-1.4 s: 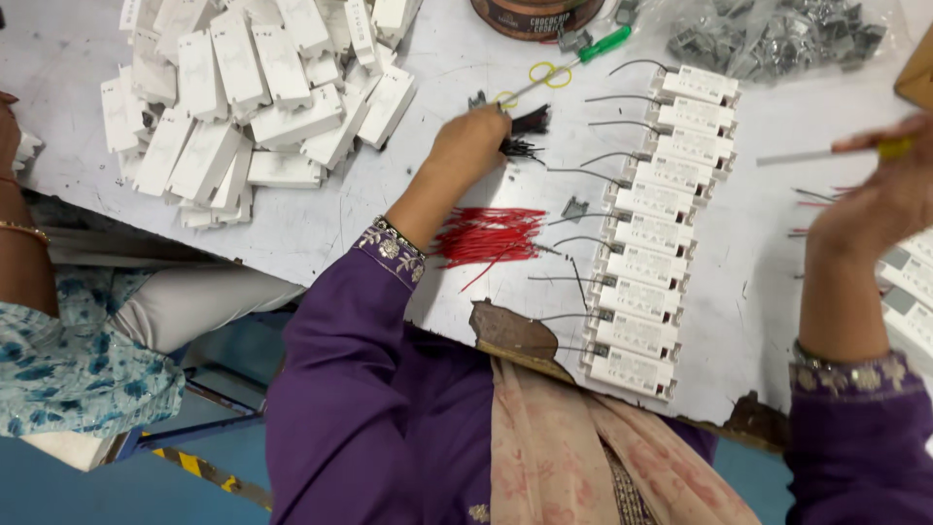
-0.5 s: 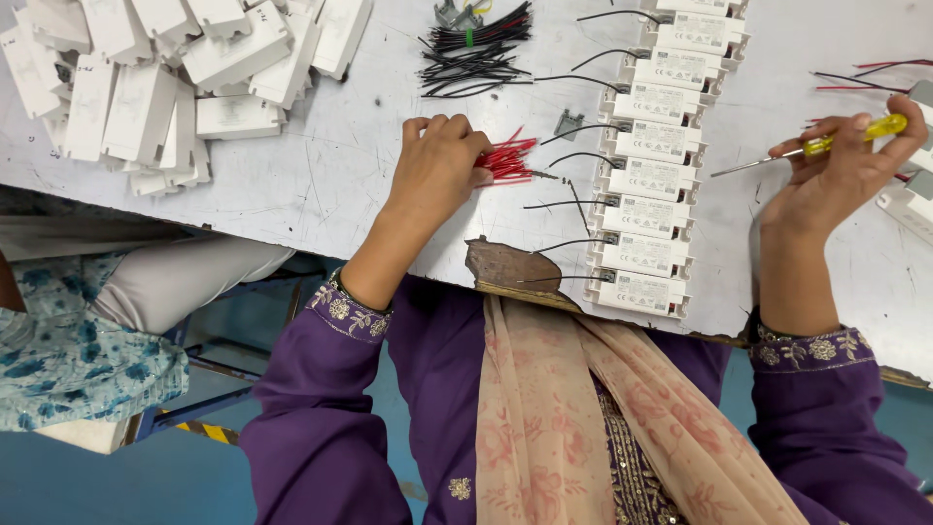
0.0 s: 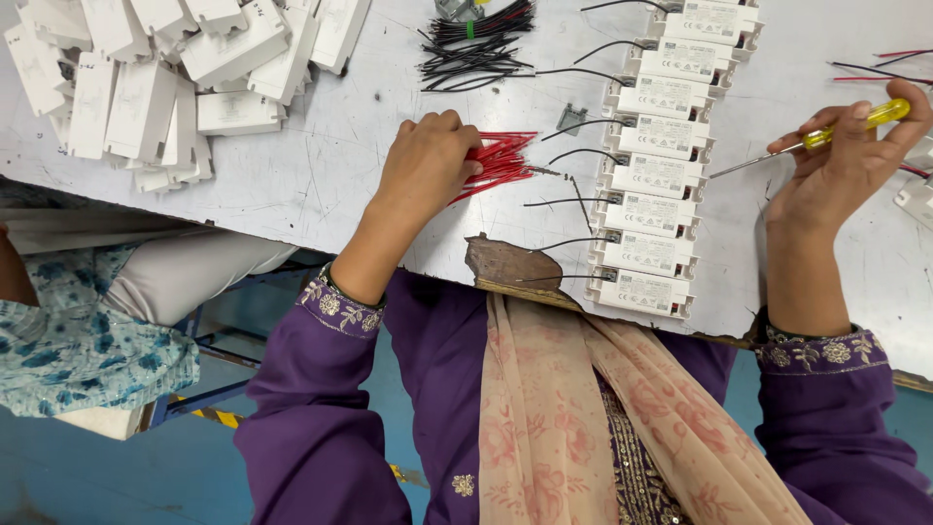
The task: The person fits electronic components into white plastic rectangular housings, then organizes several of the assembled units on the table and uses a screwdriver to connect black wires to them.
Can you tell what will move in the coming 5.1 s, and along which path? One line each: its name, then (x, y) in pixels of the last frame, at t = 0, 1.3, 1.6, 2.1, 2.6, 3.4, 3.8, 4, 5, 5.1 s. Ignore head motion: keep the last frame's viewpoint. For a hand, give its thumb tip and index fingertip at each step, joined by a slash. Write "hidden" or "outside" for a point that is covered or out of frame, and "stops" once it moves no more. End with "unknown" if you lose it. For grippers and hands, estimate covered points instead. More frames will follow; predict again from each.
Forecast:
yellow-handled screwdriver: (816, 139) (802, 136) (801, 133) (804, 142) (810, 189) (654, 222) (839, 202) (821, 218) (775, 213) (772, 212)
small bunch of red wires: (478, 157) (367, 103) (363, 72) (374, 85) (403, 91) (599, 188) (560, 174) (547, 204) (575, 223) (572, 220)
left hand: (479, 167)/(473, 150) (390, 75)/(394, 116) (380, 48)/(389, 87) (393, 43)/(379, 98) (353, 18)/(381, 84) (641, 163)/(645, 181) (573, 168)/(580, 203) (568, 206)/(566, 216) (599, 227)/(574, 206) (595, 223)/(573, 205)
right hand: (853, 120)/(878, 100) (839, 117)/(861, 94) (836, 115)/(859, 94) (841, 121)/(866, 99) (855, 131)/(833, 133) (674, 162)/(636, 139) (877, 196)/(848, 174) (819, 219)/(816, 205) (756, 209)/(811, 192) (752, 206)/(807, 190)

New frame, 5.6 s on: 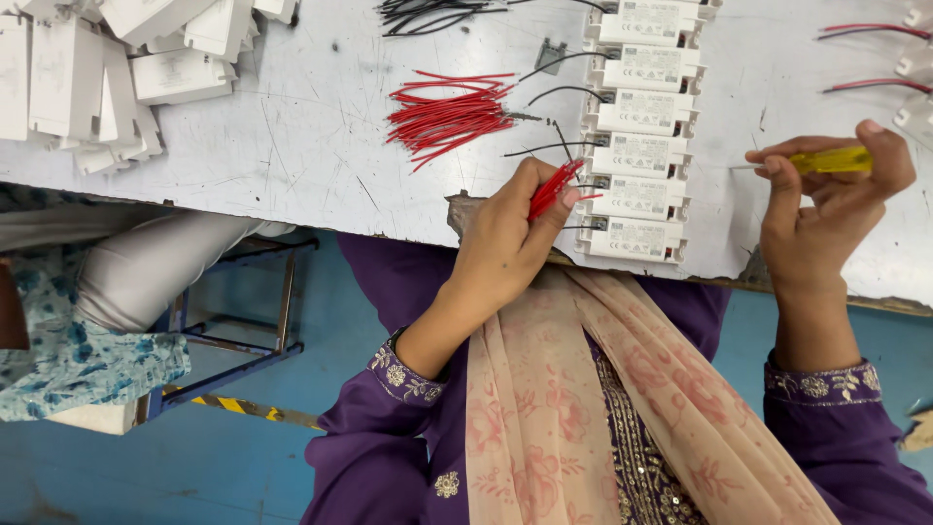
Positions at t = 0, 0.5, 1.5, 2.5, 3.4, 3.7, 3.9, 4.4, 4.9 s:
yellow-handled screwdriver: (802, 163) (696, 223) (673, 220) (665, 226) (738, 154) (714, 161) (694, 178) (682, 186) (667, 197)
small bunch of red wires: (551, 190) (566, 211) (571, 214) (575, 210) (395, 145) (564, 161) (564, 165) (564, 171) (573, 171)
single red wire: (586, 197) (579, 226) (574, 228) (572, 218) (550, 240) stops
single red wire: hidden hidden hidden hidden hidden (596, 208) (593, 193) (583, 193) (587, 185)
left hand: (571, 197)/(554, 190) (567, 226)/(556, 207) (569, 228)/(557, 207) (575, 228)/(558, 205) (431, 151)/(435, 150) (565, 183)/(554, 160) (566, 181)/(554, 162) (562, 193)/(553, 171) (572, 190)/(560, 168)
right hand: (776, 155)/(854, 141) (665, 218)/(760, 197) (647, 203)/(722, 195) (636, 203)/(695, 218) (716, 133)/(818, 102) (687, 151)/(787, 123) (671, 166)/(759, 148) (660, 177)/(732, 160) (642, 185)/(697, 190)

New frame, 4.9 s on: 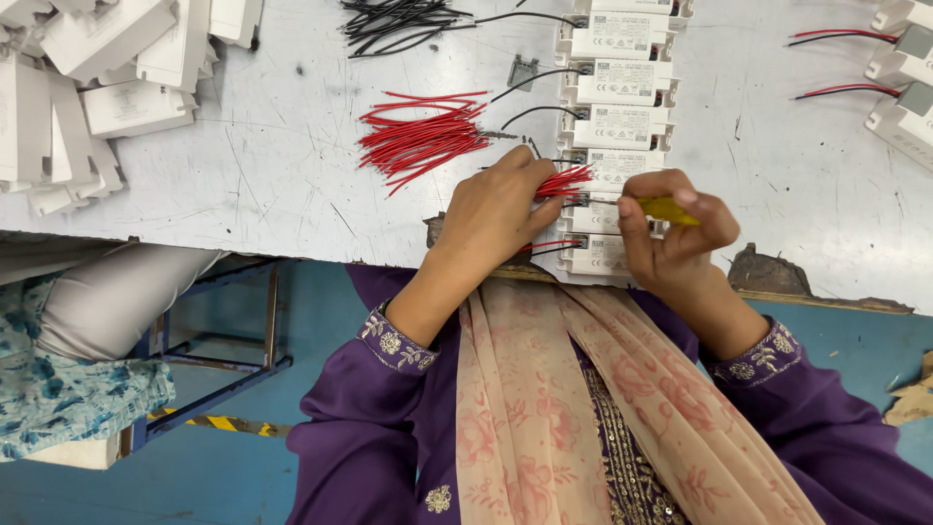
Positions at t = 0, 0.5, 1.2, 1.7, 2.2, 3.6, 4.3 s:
yellow-handled screwdriver: (649, 207) (642, 197) (656, 177) (685, 142) (671, 146) (651, 165) (753, 63)
small bunch of red wires: (558, 184) (560, 177) (498, 148) (564, 143) (555, 149) (570, 140) (400, 54)
single red wire: (569, 197) (562, 188) (550, 208) stops
single red wire: hidden hidden hidden hidden (574, 168) (576, 160) (550, 158)
left hand: (558, 202)/(546, 181) (564, 198)/(543, 177) (499, 164)/(500, 159) (567, 154)/(561, 134) (557, 168)/(545, 152) (570, 163)/(562, 142) (422, 66)/(432, 82)
right hand: (625, 196)/(676, 200) (618, 190)/(666, 189) (631, 166)/(692, 147) (659, 128)/(739, 99) (646, 137)/(721, 104) (624, 158)/(669, 153) (729, 54)/(831, 8)

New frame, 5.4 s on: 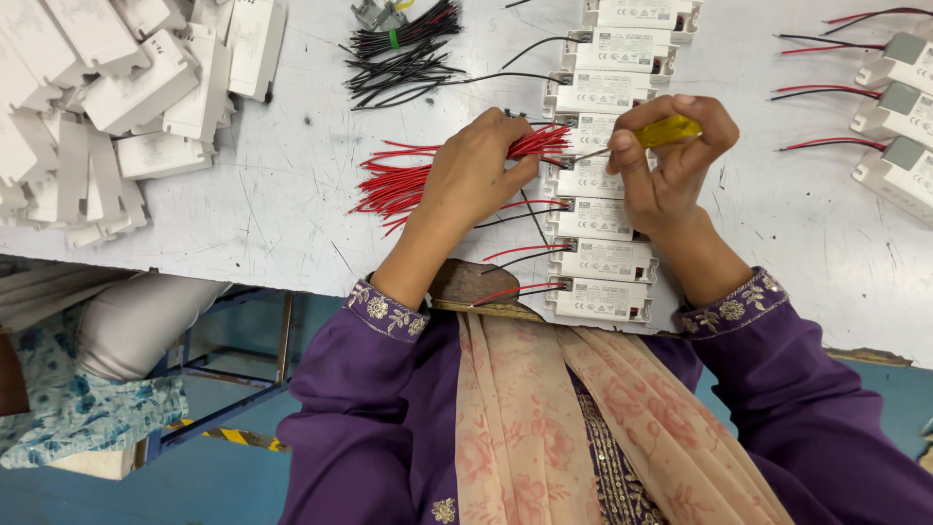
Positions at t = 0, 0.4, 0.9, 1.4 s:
yellow-handled screwdriver: (639, 140) (632, 148) (624, 154) (621, 156)
right hand: (618, 131)/(675, 105) (609, 139)/(657, 122) (604, 144)/(645, 135) (601, 148)/(640, 141)

